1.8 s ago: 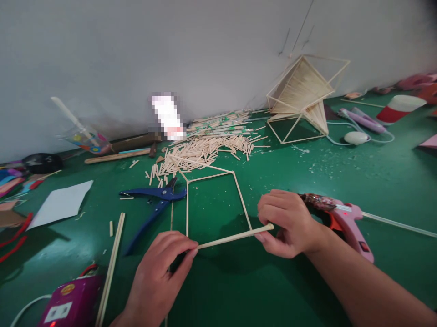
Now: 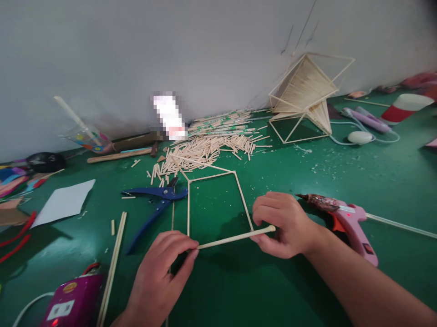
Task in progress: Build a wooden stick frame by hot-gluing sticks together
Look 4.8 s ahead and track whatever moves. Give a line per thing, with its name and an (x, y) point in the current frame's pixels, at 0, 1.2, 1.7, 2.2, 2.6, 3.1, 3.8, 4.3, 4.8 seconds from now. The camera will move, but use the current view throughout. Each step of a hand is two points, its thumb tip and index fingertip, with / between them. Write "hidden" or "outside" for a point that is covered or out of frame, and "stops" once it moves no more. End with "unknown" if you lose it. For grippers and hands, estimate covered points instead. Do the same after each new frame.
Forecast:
right hand: (253, 234)/(265, 234) (256, 231)/(264, 235) (256, 230)/(263, 235) (248, 229)/(257, 234) (247, 225)/(257, 234) (245, 225)/(256, 234) (244, 227)/(253, 234) (244, 227)/(254, 234) (247, 228)/(260, 236)

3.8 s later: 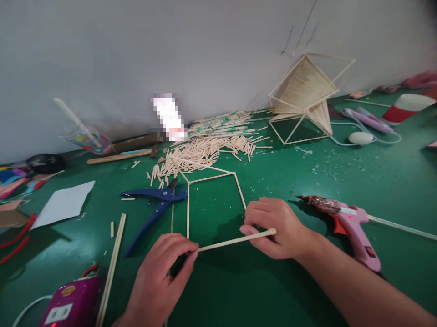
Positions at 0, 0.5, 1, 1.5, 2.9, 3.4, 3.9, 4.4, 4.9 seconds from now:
left hand: (194, 254)/(198, 252) (193, 253)/(198, 251) (193, 254)/(198, 247) (186, 260)/(188, 248) (192, 262)/(194, 251) (190, 268)/(197, 253) (188, 262)/(196, 262) (189, 260)/(196, 261) (184, 258)/(193, 255)

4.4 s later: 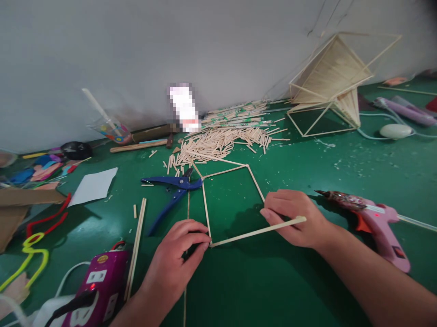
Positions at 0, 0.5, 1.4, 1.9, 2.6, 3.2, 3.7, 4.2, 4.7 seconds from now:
left hand: (205, 242)/(212, 244) (201, 239)/(209, 238) (210, 243)/(214, 232) (214, 243)/(218, 244) (215, 242)/(219, 246) (215, 243)/(217, 245) (212, 246)/(216, 235) (205, 240)/(206, 242) (205, 240)/(211, 238)
right hand: (264, 212)/(277, 226) (264, 213)/(278, 226) (266, 216)/(280, 225) (270, 212)/(280, 223) (278, 214)/(282, 222) stops

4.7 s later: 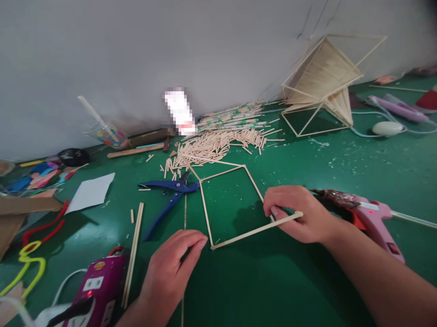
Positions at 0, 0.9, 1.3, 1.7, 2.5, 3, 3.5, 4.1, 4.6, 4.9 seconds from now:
wooden stick frame with square base: (234, 203) (234, 203) (236, 199) (236, 199) (233, 200) (235, 194) (235, 195) (232, 195) stops
left hand: (202, 243)/(207, 241) (213, 247)/(218, 247) (212, 250)/(217, 238) (209, 243)/(215, 240) (212, 244)/(216, 244) (204, 241)/(207, 226) (207, 235)/(211, 226) (210, 239)/(211, 222) (212, 237)/(215, 234) (212, 237)/(214, 235)
right hand: (276, 215)/(272, 220) (275, 216)/(272, 223) (275, 216)/(273, 223) (275, 216)/(273, 222) (271, 217)/(273, 223) (271, 217)/(273, 224) (274, 216)/(266, 217) (281, 226)/(273, 217) (282, 220)/(280, 221) (284, 220)/(280, 219)

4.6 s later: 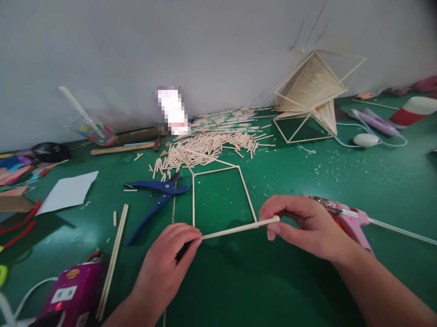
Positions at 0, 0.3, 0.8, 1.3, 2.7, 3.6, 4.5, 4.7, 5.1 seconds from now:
right hand: (269, 226)/(267, 227) (271, 226)/(267, 225) (272, 226)/(267, 221) (280, 223)/(278, 214) (290, 206)/(290, 209) (289, 212)/(290, 207) (280, 224)/(277, 214) (281, 224)/(276, 212) (282, 221)/(277, 205)

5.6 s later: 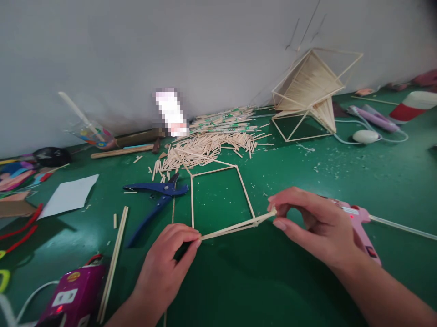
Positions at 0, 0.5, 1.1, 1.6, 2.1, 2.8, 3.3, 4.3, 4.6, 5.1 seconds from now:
right hand: (277, 221)/(272, 203) (277, 228)/(275, 213) (303, 197)/(299, 206) (290, 208)/(290, 193) (270, 225)/(272, 207) (271, 223)/(272, 216) (274, 222)/(272, 214) (277, 221)/(274, 213) (276, 223)/(278, 198) (278, 220)/(282, 198)

